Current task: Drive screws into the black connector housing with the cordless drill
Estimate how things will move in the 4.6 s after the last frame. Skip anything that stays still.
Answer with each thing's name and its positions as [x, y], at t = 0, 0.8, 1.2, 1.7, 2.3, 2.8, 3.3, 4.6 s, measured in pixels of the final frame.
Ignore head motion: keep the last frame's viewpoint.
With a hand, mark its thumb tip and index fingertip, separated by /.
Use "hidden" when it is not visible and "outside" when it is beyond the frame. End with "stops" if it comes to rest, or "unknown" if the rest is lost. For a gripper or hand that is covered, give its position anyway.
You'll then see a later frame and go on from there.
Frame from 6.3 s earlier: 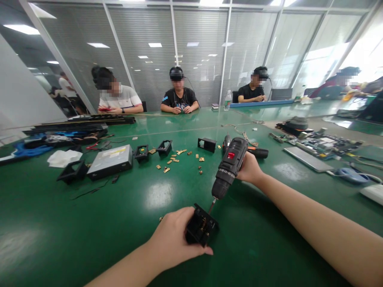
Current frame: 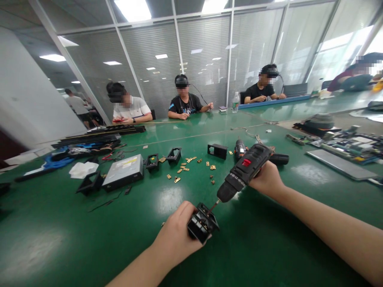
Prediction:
black cordless drill: [244, 171] [240, 170] [241, 170] [241, 171] [240, 170] [236, 169] stops
right hand: [242, 176]/[248, 171] [241, 174]/[247, 168] [241, 175]/[246, 167] [242, 174]/[248, 168] [241, 174]/[247, 166] stops

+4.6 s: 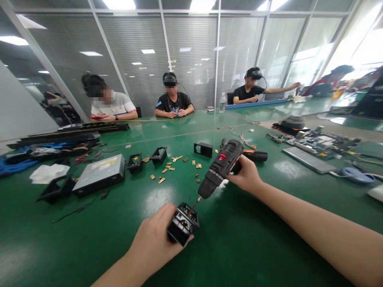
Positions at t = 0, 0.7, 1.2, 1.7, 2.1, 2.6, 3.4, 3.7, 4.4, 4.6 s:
left hand: [185, 234]/[179, 218] [186, 234]/[181, 220] [186, 234]/[182, 218] [185, 236]/[179, 221] [186, 237]/[179, 220] [186, 235]/[182, 216] [185, 232]/[181, 203] [185, 233]/[181, 207] stops

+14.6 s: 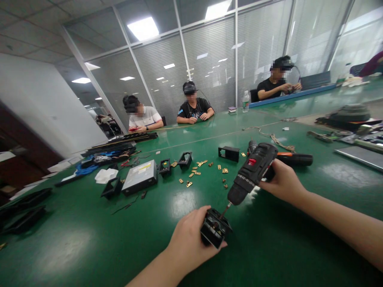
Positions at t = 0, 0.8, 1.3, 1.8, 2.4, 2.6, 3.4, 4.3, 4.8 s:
black connector housing: [215, 229] [212, 226] [207, 222] [209, 224] [209, 224] [210, 225] [214, 230] stops
left hand: [221, 246]/[213, 212] [219, 241]/[212, 211] [216, 236]/[210, 209] [214, 236]/[211, 208] [214, 237]/[211, 208] [213, 238]/[211, 208] [227, 259]/[214, 215] [226, 255]/[215, 213] [224, 251]/[213, 212]

